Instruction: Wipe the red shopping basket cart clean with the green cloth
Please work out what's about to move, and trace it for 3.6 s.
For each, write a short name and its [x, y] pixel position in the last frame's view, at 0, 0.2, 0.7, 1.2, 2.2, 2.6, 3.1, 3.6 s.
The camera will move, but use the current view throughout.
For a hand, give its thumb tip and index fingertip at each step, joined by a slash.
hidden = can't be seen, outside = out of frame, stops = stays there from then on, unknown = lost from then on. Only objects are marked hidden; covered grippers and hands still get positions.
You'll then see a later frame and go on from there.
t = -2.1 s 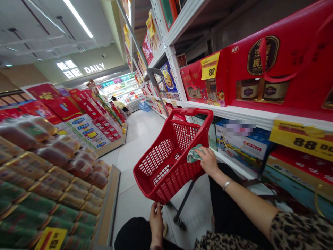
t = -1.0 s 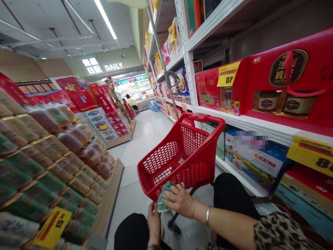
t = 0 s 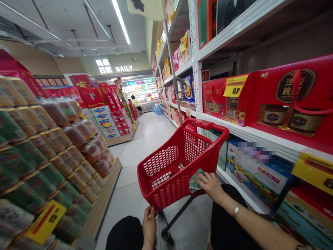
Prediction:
green cloth: [196, 181] [204, 175] [210, 180] [217, 166] [173, 201] [168, 204] [172, 201] [161, 189]
right hand: [197, 181]/[190, 180] [207, 176]/[198, 174] [219, 181]/[205, 177] [221, 172]/[214, 162] [176, 204]/[168, 202] [167, 205]/[163, 204] [176, 203]/[167, 201] [160, 192]/[154, 189]

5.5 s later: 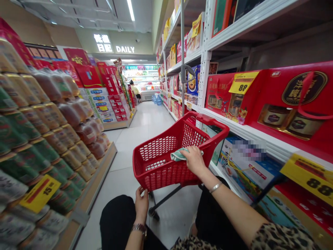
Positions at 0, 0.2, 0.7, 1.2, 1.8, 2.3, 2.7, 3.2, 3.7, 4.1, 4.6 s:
green cloth: [180, 154] [172, 159] [162, 164] [196, 152] [217, 140] [210, 142] [203, 154] [191, 163] [175, 168] [198, 169] [201, 165]
red shopping basket cart: [176, 153] [174, 154] [169, 158] [169, 159] [174, 155] [174, 154] [176, 154] [178, 153] [175, 153] [172, 153] [172, 152]
left hand: [141, 190]/[137, 188] [141, 190]/[134, 187] [142, 189]/[131, 184] [143, 188]/[132, 182] [145, 187]/[134, 180] [147, 190]/[140, 183] [142, 189]/[139, 182] [135, 173]/[134, 162] stops
right hand: [183, 157]/[176, 154] [174, 161]/[168, 157] [162, 165]/[160, 164] [201, 154]/[192, 150] [223, 146]/[211, 139] [216, 148]/[205, 142] [208, 162]/[196, 156] [194, 167]/[186, 162] [173, 168]/[169, 166] [196, 170]/[191, 167] [203, 170]/[196, 162]

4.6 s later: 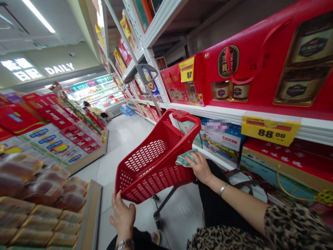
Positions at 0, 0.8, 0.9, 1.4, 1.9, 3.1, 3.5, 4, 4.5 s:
green cloth: [186, 158] [182, 146] [182, 147] [180, 166] [170, 163] [186, 134] [183, 127] [175, 138] [162, 157]
red shopping basket cart: [157, 159] [157, 159] [157, 159] [159, 157] [159, 157] [156, 159] [156, 159] [151, 162] [145, 164]
left hand: [125, 202]/[116, 193] [126, 202]/[117, 192] [127, 202]/[117, 192] [128, 203]/[119, 193] [129, 202]/[120, 193] [128, 202]/[119, 193] [127, 202]/[118, 191] [115, 202]/[107, 189] [154, 180]/[143, 170]
right hand: [189, 162]/[180, 158] [188, 152]/[177, 148] [184, 152]/[176, 148] [184, 167]/[176, 165] [168, 165]/[162, 163] [185, 136]/[178, 134] [187, 131]/[180, 130] [179, 142]/[175, 141] [168, 158]/[163, 157]

